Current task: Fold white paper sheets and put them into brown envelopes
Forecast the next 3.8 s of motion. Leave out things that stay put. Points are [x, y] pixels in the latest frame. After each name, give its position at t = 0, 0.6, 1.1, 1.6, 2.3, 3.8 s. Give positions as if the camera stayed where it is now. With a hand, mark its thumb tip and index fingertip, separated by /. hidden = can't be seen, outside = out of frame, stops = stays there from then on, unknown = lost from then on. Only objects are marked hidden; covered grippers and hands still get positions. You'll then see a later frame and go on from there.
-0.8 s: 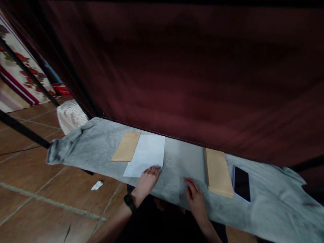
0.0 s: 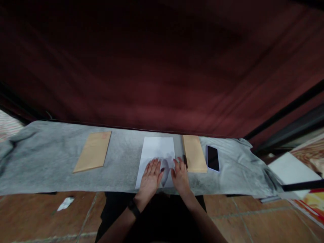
white paper sheet: [157, 160] [158, 161] [158, 160] [158, 159] [161, 168] [159, 160]
left hand: [162, 172]/[161, 163] [150, 157]/[148, 148] [149, 182]/[149, 168] [144, 183]/[150, 176] [139, 182]/[146, 175] [145, 163]/[146, 158]
right hand: [173, 169]/[173, 160] [165, 159]/[167, 150] [166, 159]/[168, 150] [172, 174]/[168, 166] [179, 187]/[173, 184] [162, 164]/[163, 155]

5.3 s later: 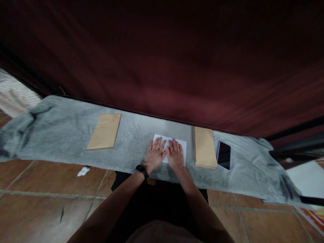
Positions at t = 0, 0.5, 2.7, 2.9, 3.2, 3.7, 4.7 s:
white paper sheet: [168, 150] [168, 150] [161, 147] [159, 146] [165, 150] stops
left hand: [165, 151]/[165, 142] [162, 149]/[158, 139] [151, 146]/[148, 144] [151, 156]/[146, 154] [158, 159]/[155, 157] [167, 160]/[167, 150] [167, 171]/[167, 158]
right hand: [167, 150]/[170, 142] [176, 150]/[181, 142] [179, 153]/[183, 144] [179, 157]/[180, 147] [170, 165]/[169, 155] [166, 175]/[167, 161] [166, 156]/[163, 149]

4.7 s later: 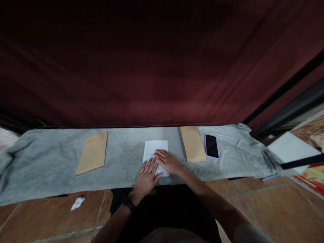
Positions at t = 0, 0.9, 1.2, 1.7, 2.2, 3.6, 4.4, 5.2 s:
white paper sheet: [156, 157] [156, 158] [156, 158] [156, 162] [157, 163] [157, 164] [158, 152] [157, 158]
left hand: [161, 175]/[160, 163] [159, 177]/[156, 164] [151, 170]/[148, 162] [148, 172]/[148, 163] [141, 180]/[148, 168] [144, 179]/[151, 174] [150, 152]/[150, 152] [150, 159]/[147, 160]
right hand: [157, 161]/[154, 155] [166, 168]/[163, 159] [169, 176]/[166, 164] [172, 175]/[166, 166] [173, 173]/[165, 170] [172, 172]/[165, 171] [173, 141]/[172, 145] [174, 162]/[169, 153]

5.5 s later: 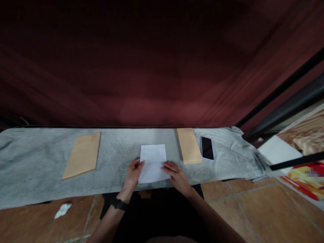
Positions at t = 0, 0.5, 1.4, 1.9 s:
white paper sheet: [153, 163] [154, 163] [153, 157] [154, 155]
left hand: [144, 161]/[143, 162] [141, 183]/[147, 174] [142, 160]/[142, 160] [144, 153]/[142, 153]
right hand: [172, 177]/[161, 170] [168, 176]/[161, 174] [165, 158]/[165, 160] [165, 155]/[166, 153]

